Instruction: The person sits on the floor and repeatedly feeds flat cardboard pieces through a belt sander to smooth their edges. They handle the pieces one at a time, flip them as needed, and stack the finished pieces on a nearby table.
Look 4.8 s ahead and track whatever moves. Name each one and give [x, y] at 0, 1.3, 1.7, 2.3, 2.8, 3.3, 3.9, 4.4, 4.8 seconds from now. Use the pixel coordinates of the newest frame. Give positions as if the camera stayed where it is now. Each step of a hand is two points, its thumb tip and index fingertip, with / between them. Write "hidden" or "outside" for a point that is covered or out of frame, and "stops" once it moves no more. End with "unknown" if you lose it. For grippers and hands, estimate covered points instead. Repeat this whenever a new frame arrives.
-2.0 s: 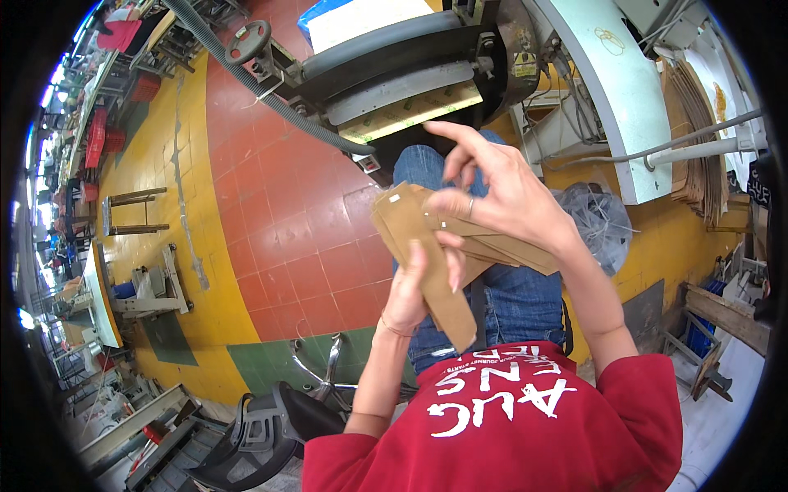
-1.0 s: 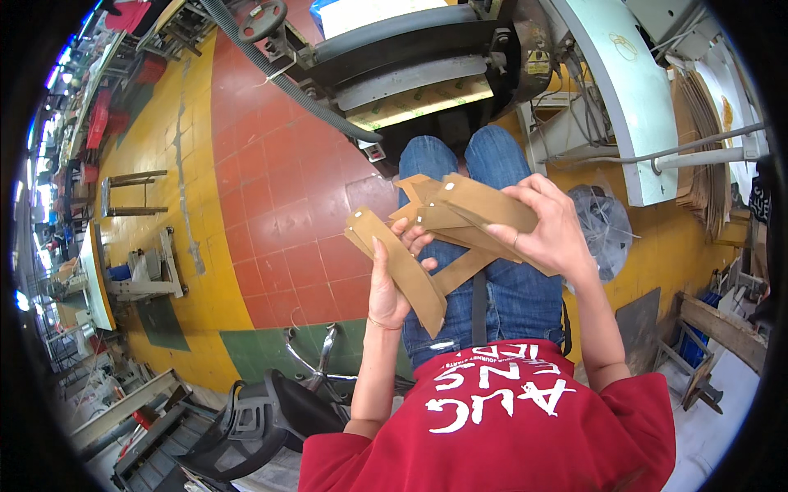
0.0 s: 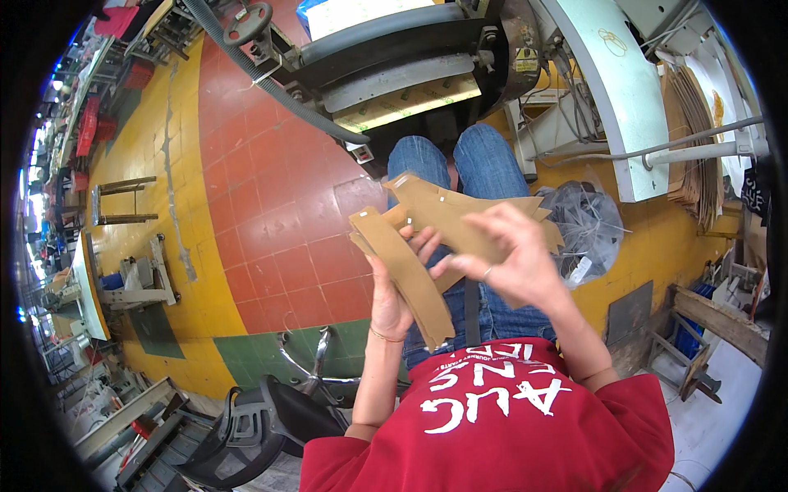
stack of brown cardboard strips: [404, 273] [382, 282] [377, 259] [423, 261] [395, 258] [336, 259] [441, 223] [341, 269] [392, 234]
loose pile of brown cardboard strips: [468, 219] [467, 222] [481, 220] [481, 220] [481, 220] [467, 220] [494, 220] [462, 212] [464, 211]
left hand: [362, 251]/[403, 226] [332, 246]/[380, 229] [399, 257]/[392, 224] [404, 268]/[442, 231] [403, 265]/[414, 224] [349, 249]/[342, 222] [467, 261]/[446, 210] [307, 262]/[345, 225] [428, 287]/[432, 218]
right hand: [462, 265]/[470, 221] [487, 249]/[497, 226] [499, 257]/[494, 238] [459, 256]/[464, 265] [443, 273]/[436, 267] [504, 263]/[510, 233] [497, 248]/[480, 231] [505, 256]/[504, 231] [479, 276]/[467, 244]

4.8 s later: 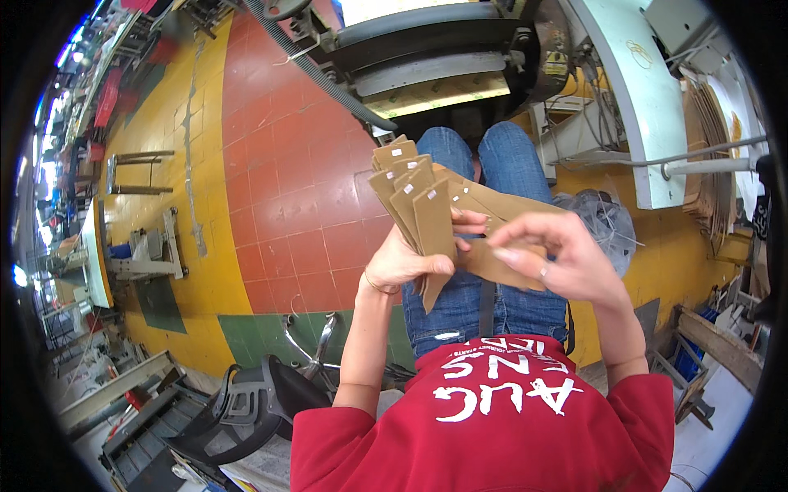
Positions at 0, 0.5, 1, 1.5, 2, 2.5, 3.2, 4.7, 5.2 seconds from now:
stack of brown cardboard strips: [419, 215] [460, 248] [462, 257] [402, 259] [406, 254] [406, 253] [401, 245] [406, 231] [383, 202]
loose pile of brown cardboard strips: [499, 207] [499, 207] [499, 207] [499, 207] [499, 207] [499, 207] [489, 202] [485, 204] [522, 216]
left hand: [450, 269]/[458, 204] [457, 264]/[489, 230] [469, 278]/[488, 246] [397, 239]/[400, 216] [393, 223]/[405, 212] [394, 217]/[406, 205] [377, 210]/[398, 201] [382, 215]/[403, 189] [375, 192]/[401, 167]
right hand: [502, 262]/[491, 231] [462, 212]/[456, 184] [468, 240]/[468, 205] [490, 213]/[495, 182] [488, 258]/[489, 222] [456, 238]/[461, 215] [504, 233]/[512, 194] [524, 250]/[531, 212] [557, 227]/[560, 224]

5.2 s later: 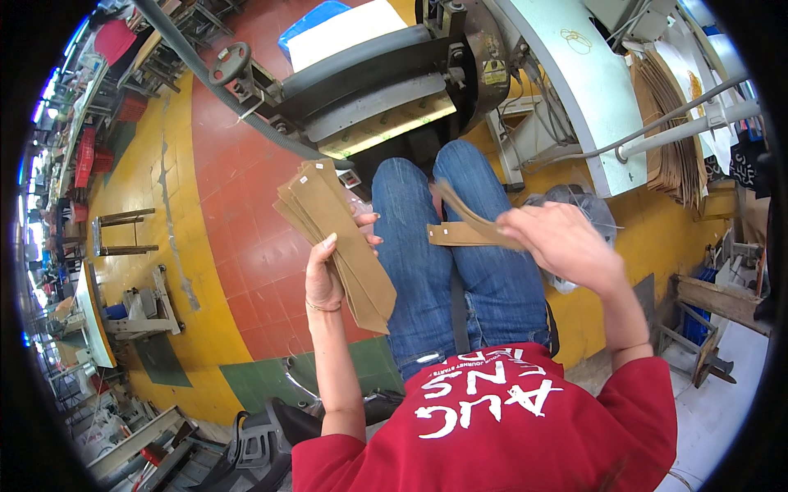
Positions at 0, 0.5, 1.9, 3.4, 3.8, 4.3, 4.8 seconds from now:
stack of brown cardboard strips: [341, 244] [439, 277] [355, 284] [436, 220] [485, 194] [451, 188] [406, 200]
small bundle of brown cardboard strips: hidden hidden hidden [713, 146] [713, 146] [713, 146] [667, 112]
left hand: [331, 236]/[354, 207] [411, 276]/[470, 243] [318, 280]/[357, 243] [452, 214]/[447, 184] [480, 221]/[475, 180] [484, 218]/[475, 184] [428, 210]/[424, 176]
right hand: [510, 238]/[514, 234] [445, 218]/[441, 204] [481, 248]/[482, 217] [430, 171]/[461, 101] [468, 162]/[463, 57] [583, 247]/[578, 129] [657, 143]/[682, 117]

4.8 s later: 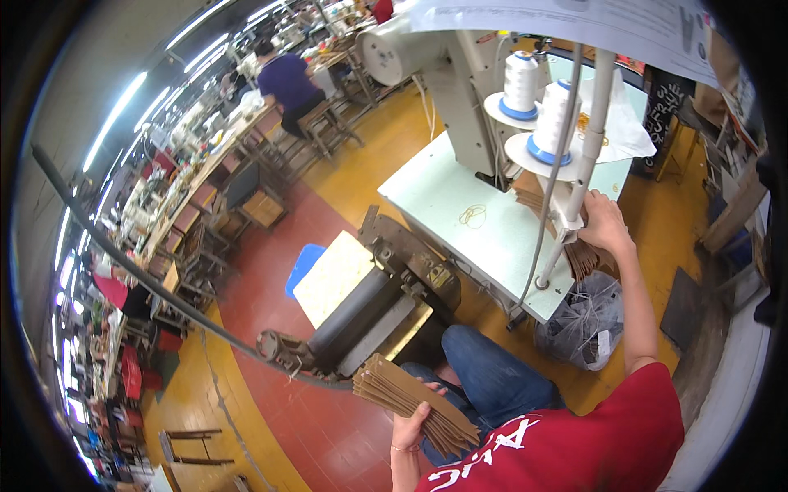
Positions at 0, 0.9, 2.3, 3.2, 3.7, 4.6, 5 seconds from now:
stack of brown cardboard strips: [414, 401] [418, 385] [443, 394] [390, 379] [405, 375] [422, 377] [414, 401]
small bundle of brown cardboard strips: [560, 207] [462, 198] [462, 198] [437, 176] [415, 355] [416, 365] [430, 392]
left hand: [427, 402]/[421, 380] [428, 377]/[422, 359] [440, 407]/[468, 378] [385, 375]/[389, 354] [410, 370]/[410, 354] [412, 398]/[422, 371] [382, 416]/[411, 374]
right hand: [571, 233]/[578, 188] [560, 220]/[563, 206] [419, 386]/[395, 335] [443, 186]/[451, 162] [399, 369]/[407, 335] [422, 403]/[431, 357] [443, 253]/[445, 243]

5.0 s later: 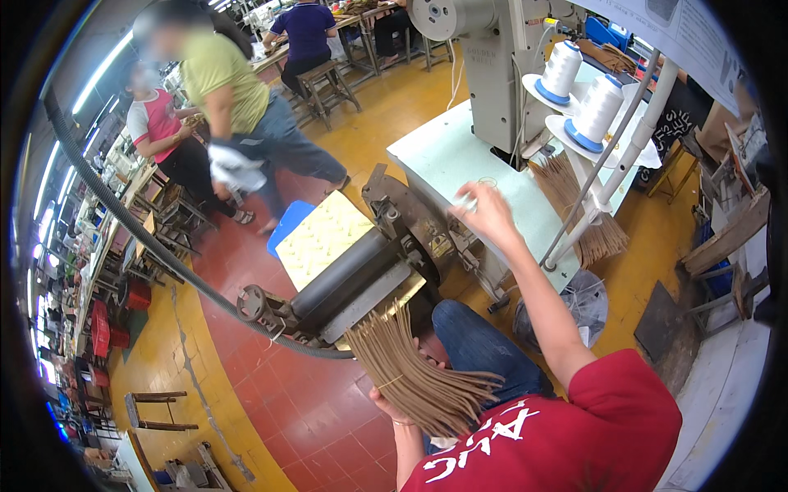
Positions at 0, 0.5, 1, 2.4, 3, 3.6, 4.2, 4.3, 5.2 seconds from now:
stack of brown cardboard strips: [409, 375] [391, 389] [406, 371] [437, 365] [428, 366] [426, 359] [431, 133] [451, 122] [471, 147]
small bundle of brown cardboard strips: [425, 367] [405, 379] [410, 366] [438, 372] [425, 369] [429, 355] [436, 127] [454, 117] [464, 138]
yellow rubber band: [485, 188] [487, 183] [414, 336] [424, 327] [414, 384] [420, 368] [440, 133] [438, 115] [464, 123]
left hand: [375, 389]/[406, 345] [357, 407]/[391, 356] [368, 393]/[396, 343] [426, 389]/[455, 356] [421, 362]/[434, 350] [443, 361]/[389, 351] [378, 384]/[373, 372] [383, 385]/[378, 375] [431, 380]/[417, 368]
right hand: [454, 221]/[456, 212] [487, 166]/[490, 166] [416, 323]/[414, 315] [457, 313]/[409, 297] [442, 362]/[434, 362] [442, 384]/[412, 352] [426, 170]/[454, 110] [428, 151]/[454, 97] [601, 228]/[596, 215]

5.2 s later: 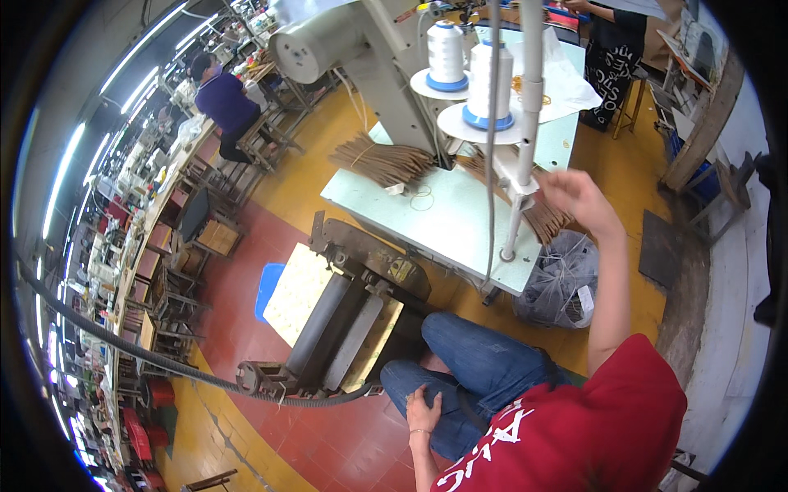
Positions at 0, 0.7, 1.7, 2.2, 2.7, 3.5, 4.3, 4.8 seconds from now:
banded bundle of brown cardboard strips: [523, 207] [536, 188] [466, 409] [467, 402] [494, 435] [464, 405] [495, 427] [475, 360]
banded bundle of brown cardboard strips: [542, 200] [552, 180] [474, 383] [480, 372] [552, 276] [524, 227] stops
left hand: [441, 395]/[425, 387] [501, 382]/[486, 364] [433, 417]/[445, 386] [484, 413]/[483, 390] [501, 463]/[502, 430] [453, 422]/[476, 392] [464, 420]/[519, 407] [423, 431]/[438, 391]
right hand: [543, 204]/[536, 189] [545, 187]/[540, 151] [474, 411]/[463, 374] [492, 396]/[474, 356] [564, 315]/[552, 249] [560, 169]/[568, 147] [524, 415]/[476, 408] [491, 400]/[465, 377]

